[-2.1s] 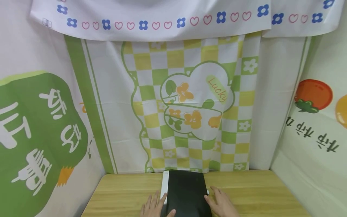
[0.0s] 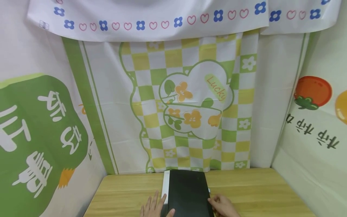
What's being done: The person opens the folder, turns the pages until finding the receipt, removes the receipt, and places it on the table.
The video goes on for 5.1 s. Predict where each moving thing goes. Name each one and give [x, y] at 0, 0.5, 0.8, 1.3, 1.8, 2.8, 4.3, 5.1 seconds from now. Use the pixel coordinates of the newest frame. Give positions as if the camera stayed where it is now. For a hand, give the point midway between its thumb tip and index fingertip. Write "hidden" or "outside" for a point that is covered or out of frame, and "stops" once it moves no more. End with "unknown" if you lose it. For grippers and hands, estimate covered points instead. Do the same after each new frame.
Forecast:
black folder: [187, 195] [187, 195] [187, 196] [187, 196] [187, 194] [184, 192] [181, 195] [177, 194]
left hand: [172, 200] [172, 200] [172, 201] [172, 201] [173, 199] [186, 193] [197, 200] [183, 193]
right hand: [212, 200] [212, 200] [212, 199] [211, 195] [210, 190] [199, 178] [197, 177] [203, 183]

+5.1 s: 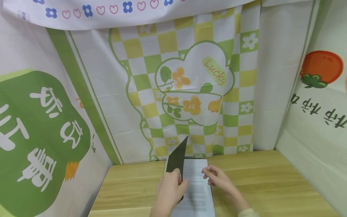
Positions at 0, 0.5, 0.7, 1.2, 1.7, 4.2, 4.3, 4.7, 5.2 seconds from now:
black folder: [178, 183] [168, 184] [166, 184] [162, 186] [160, 187] hidden hidden [161, 193] [161, 193]
left hand: [184, 182] [170, 180] [168, 180] [154, 180] [129, 184] unknown
right hand: [205, 170] [205, 174] [206, 175] [206, 176] [210, 175] [215, 181] [215, 181] [216, 183] [217, 183]

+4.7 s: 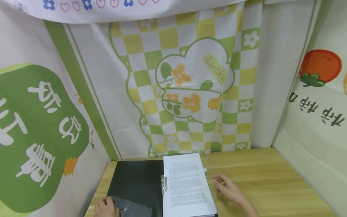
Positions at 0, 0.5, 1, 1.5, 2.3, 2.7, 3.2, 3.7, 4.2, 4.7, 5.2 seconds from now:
white printed pages: [187, 185] [187, 185] [187, 185] [187, 185] [187, 184] [186, 184] [186, 183] [185, 184] [183, 181] [174, 178] [172, 177]
left hand: [118, 204] [143, 193] [153, 196] [154, 199] [154, 201] [154, 201] [153, 203] [154, 198] [157, 197] [155, 202] [160, 197]
right hand: [214, 179] [215, 180] [215, 180] [212, 181] [210, 182] [208, 182] [205, 182] [195, 181] [186, 180] [175, 177] [172, 177]

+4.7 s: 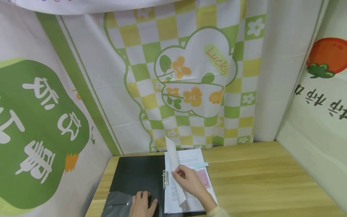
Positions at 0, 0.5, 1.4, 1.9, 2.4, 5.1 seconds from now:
white printed pages: [175, 174] [173, 173] [175, 176] [176, 176] [175, 177] [154, 182]
left hand: [156, 197] [161, 192] [176, 190] [175, 191] [171, 189] [145, 196]
right hand: [176, 173] [173, 173] [174, 175] [174, 175] [178, 173] [202, 175]

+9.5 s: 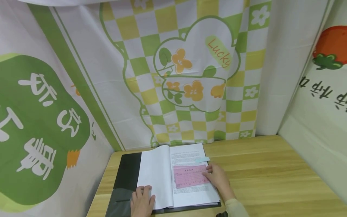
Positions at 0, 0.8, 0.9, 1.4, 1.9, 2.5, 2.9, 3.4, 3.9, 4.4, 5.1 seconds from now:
right hand: [208, 170] [210, 170] [210, 170] [210, 168] [209, 168] [210, 168] [210, 168] [211, 168] [211, 168] [210, 170] [214, 167]

